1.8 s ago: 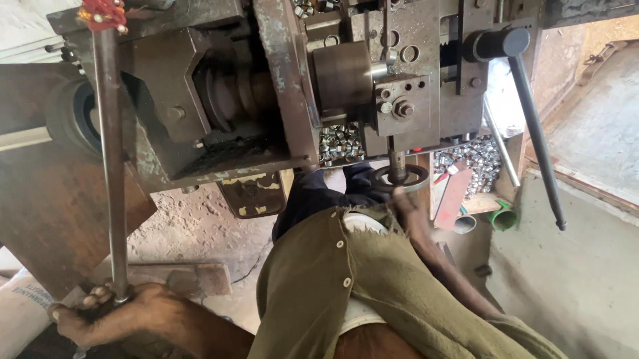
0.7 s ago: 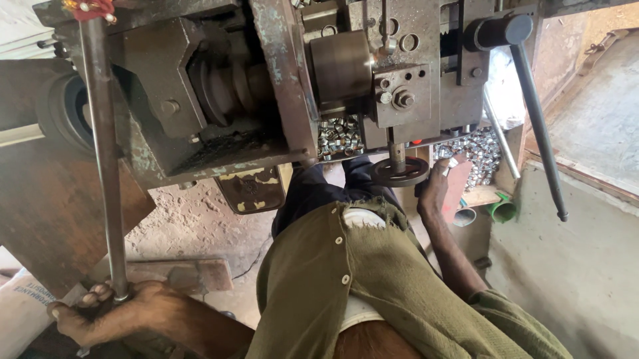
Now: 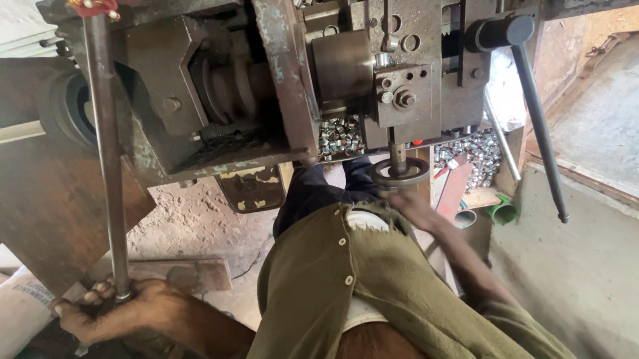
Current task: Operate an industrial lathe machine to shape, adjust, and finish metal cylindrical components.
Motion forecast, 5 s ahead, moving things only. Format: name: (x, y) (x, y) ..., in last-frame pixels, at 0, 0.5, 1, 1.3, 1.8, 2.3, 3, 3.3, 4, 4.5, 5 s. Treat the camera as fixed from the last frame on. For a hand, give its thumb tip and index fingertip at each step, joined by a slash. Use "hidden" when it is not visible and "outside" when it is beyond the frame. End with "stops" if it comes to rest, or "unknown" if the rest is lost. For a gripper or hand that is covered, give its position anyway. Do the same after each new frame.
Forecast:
left hand: (62, 322)/(63, 296) (54, 318)/(56, 300) (61, 323)/(60, 302) (61, 323)/(65, 299) (57, 323)/(52, 303) (59, 320)/(54, 296) (67, 318)/(72, 293) (61, 317)/(68, 300) (56, 321)/(61, 302) (57, 321)/(59, 297) (62, 317)/(57, 297)
right hand: (395, 194)/(386, 196) (383, 185)/(378, 173) (398, 189)/(390, 187) (445, 171)/(413, 179) (447, 167)/(444, 170) (427, 173)/(413, 185) (373, 185)/(373, 191) (389, 180)/(386, 174) (434, 173)/(411, 183) (449, 165)/(425, 183) (442, 166)/(420, 181)

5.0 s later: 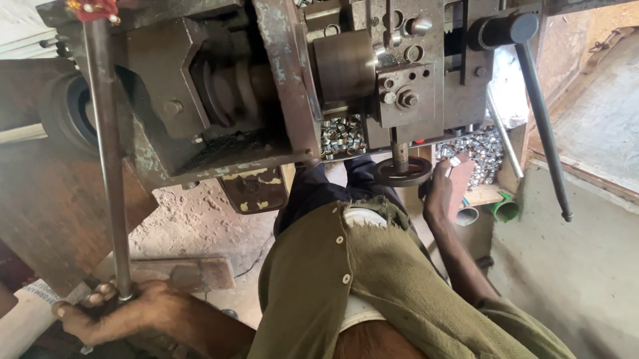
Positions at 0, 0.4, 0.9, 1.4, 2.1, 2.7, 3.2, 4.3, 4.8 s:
long steel lever: (110, 160) (109, 154) (114, 156) (111, 155) (109, 165) (110, 162) (108, 156) (124, 156) (124, 151)
black handwheel: (402, 172) (401, 171) (399, 167) (405, 171) (400, 173) (404, 173) (404, 168) (404, 204) (404, 204)
left hand: (67, 319)/(61, 298) (60, 313)/(68, 296) (76, 316)/(87, 303) (57, 312)/(67, 297) (59, 327)/(64, 302) (62, 324)/(66, 300) (61, 316)/(71, 297) (129, 275)/(151, 258) (132, 273)/(156, 254)
right hand: (443, 164)/(421, 179) (396, 175)/(394, 173) (398, 173)/(394, 162) (412, 174)/(408, 160) (444, 165)/(422, 187) (449, 162)/(425, 180) (420, 173)/(411, 172) (444, 154)/(453, 151) (400, 50)/(391, 42)

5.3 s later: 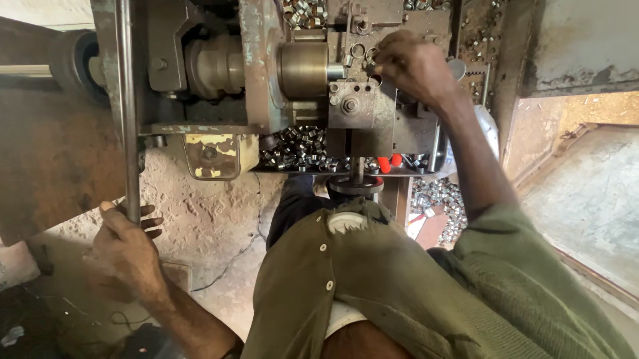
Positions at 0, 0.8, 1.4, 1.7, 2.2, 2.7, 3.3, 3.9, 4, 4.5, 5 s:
long steel lever: (128, 108) (112, 103) (112, 95) (115, 90) (135, 113) (136, 121) (141, 126) (157, 141) (161, 142) (141, 117) (130, 140)
small shiny metal ring: (374, 57) (422, 126) (419, 133) (412, 133) (373, 150) (372, 147) (364, 147) (355, 151) (340, 165) hidden hidden
left hand: (105, 207)/(134, 208) (97, 206)/(129, 218) (94, 203)/(129, 209) (97, 201)/(132, 208) (112, 202)/(146, 206) (114, 205)/(144, 204) (117, 204)/(149, 204) (130, 203)/(155, 199) (134, 204)/(157, 199) (139, 211)/(162, 214) (162, 201)/(158, 204)
right hand: (382, 70)/(380, 62) (447, 114)/(422, 132) (441, 118)/(422, 144) (431, 127)/(412, 144) (378, 165)/(389, 154) (378, 154)/(404, 134) (367, 155)/(382, 126) (359, 160)/(361, 142) (347, 168)/(346, 152) (358, 189)/(363, 180) (426, 168)/(433, 166)

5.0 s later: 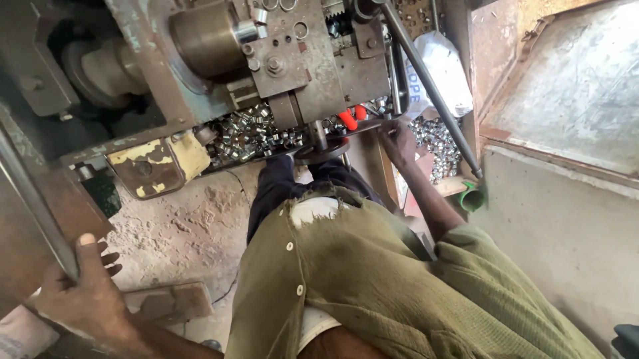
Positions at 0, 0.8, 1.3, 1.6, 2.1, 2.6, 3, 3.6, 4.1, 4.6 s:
long steel lever: (25, 189) (12, 157) (29, 161) (37, 168) (51, 168) (45, 165) (41, 155) (43, 159) (33, 148) (25, 143)
short steel tube: (395, 88) (395, 70) (391, 153) (337, 48) (281, 9) (351, 38) (328, 57) (307, 31) (280, 13) (282, 23)
left hand: (89, 244)/(89, 247) (79, 241)/(72, 247) (85, 241)/(74, 252) (86, 244)/(66, 248) (91, 246)/(73, 248) (89, 246)/(70, 250) (87, 245)/(67, 251) (89, 249)/(70, 252) (80, 241)/(61, 250) (73, 245)/(54, 252)
right hand: (379, 128)/(386, 124) (387, 98)/(399, 96) (387, 162)/(388, 163) (352, 70)/(359, 62) (320, 14)/(329, 8) (356, 69)/(356, 63) (336, 82)/(342, 60) (324, 45)/(319, 25) (288, 13)/outside (287, 37)/(302, 9)

